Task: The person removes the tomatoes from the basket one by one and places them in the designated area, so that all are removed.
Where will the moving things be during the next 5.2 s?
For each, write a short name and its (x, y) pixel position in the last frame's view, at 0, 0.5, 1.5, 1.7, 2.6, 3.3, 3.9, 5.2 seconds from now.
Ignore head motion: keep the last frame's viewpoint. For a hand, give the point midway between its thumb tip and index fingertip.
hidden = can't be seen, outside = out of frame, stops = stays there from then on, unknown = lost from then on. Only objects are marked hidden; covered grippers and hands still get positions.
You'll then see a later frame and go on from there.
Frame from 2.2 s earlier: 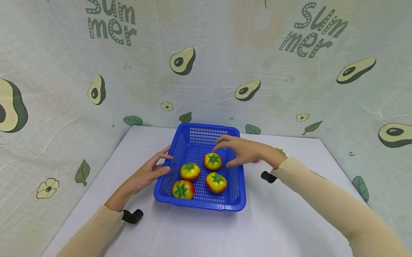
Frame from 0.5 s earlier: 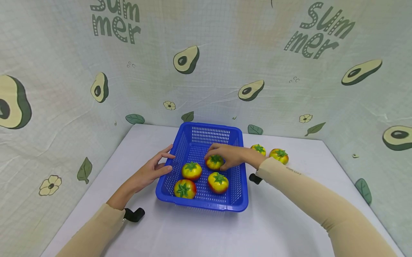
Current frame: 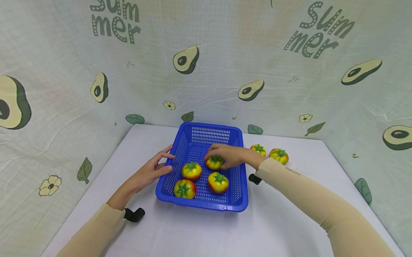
yellow-red tomato: (214, 161) (214, 160) (233, 140) (242, 136) (277, 137) (300, 141) (307, 148) (308, 156)
right hand: (213, 166) (213, 165) (233, 144) (241, 139) (277, 139) (300, 144) (306, 150) (307, 158)

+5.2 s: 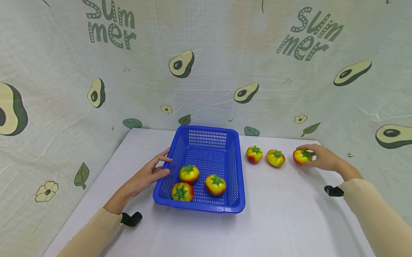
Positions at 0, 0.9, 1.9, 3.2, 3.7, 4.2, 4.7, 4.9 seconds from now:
right hand: (303, 158) (302, 161) (301, 160) (265, 144) (231, 147) (206, 158) (193, 169) (190, 173)

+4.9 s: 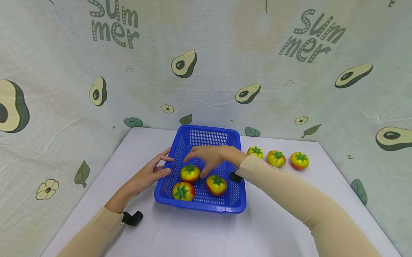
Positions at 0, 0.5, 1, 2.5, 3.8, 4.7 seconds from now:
yellow-red tomato: (190, 173) (190, 173) (188, 172) (208, 156) (259, 150) (265, 162)
right hand: (192, 172) (188, 178) (185, 178) (205, 160) (260, 152) (265, 164)

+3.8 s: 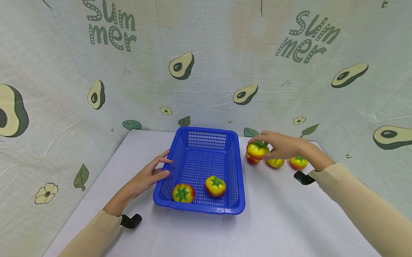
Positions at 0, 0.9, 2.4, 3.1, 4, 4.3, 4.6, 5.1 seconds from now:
yellow-red tomato: (257, 150) (263, 162) (261, 174) (260, 175) (257, 173) stops
right hand: (258, 152) (263, 164) (261, 177) (261, 178) (261, 175) (257, 168) (248, 163) (225, 163)

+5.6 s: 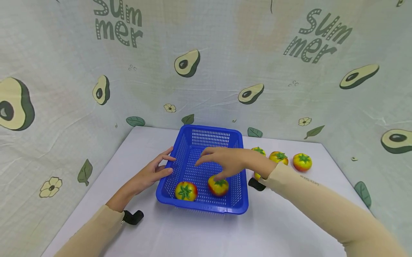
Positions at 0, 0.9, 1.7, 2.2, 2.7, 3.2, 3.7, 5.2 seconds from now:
yellow-red tomato: (186, 191) (186, 191) (185, 194) (192, 188) (213, 168) (239, 153) (260, 154) (288, 171)
right hand: (205, 175) (186, 194) (182, 200) (188, 194) (211, 175) (239, 158) (261, 158) (290, 174)

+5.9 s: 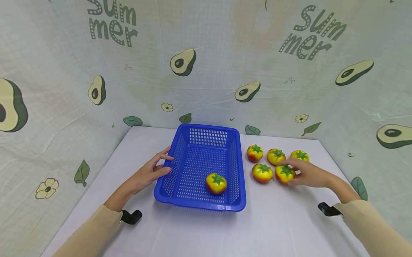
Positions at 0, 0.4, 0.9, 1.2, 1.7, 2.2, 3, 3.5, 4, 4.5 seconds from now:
right hand: (286, 177) (285, 178) (285, 178) (286, 177) (287, 173) (273, 163) (234, 167) (221, 177) (217, 185) (215, 190)

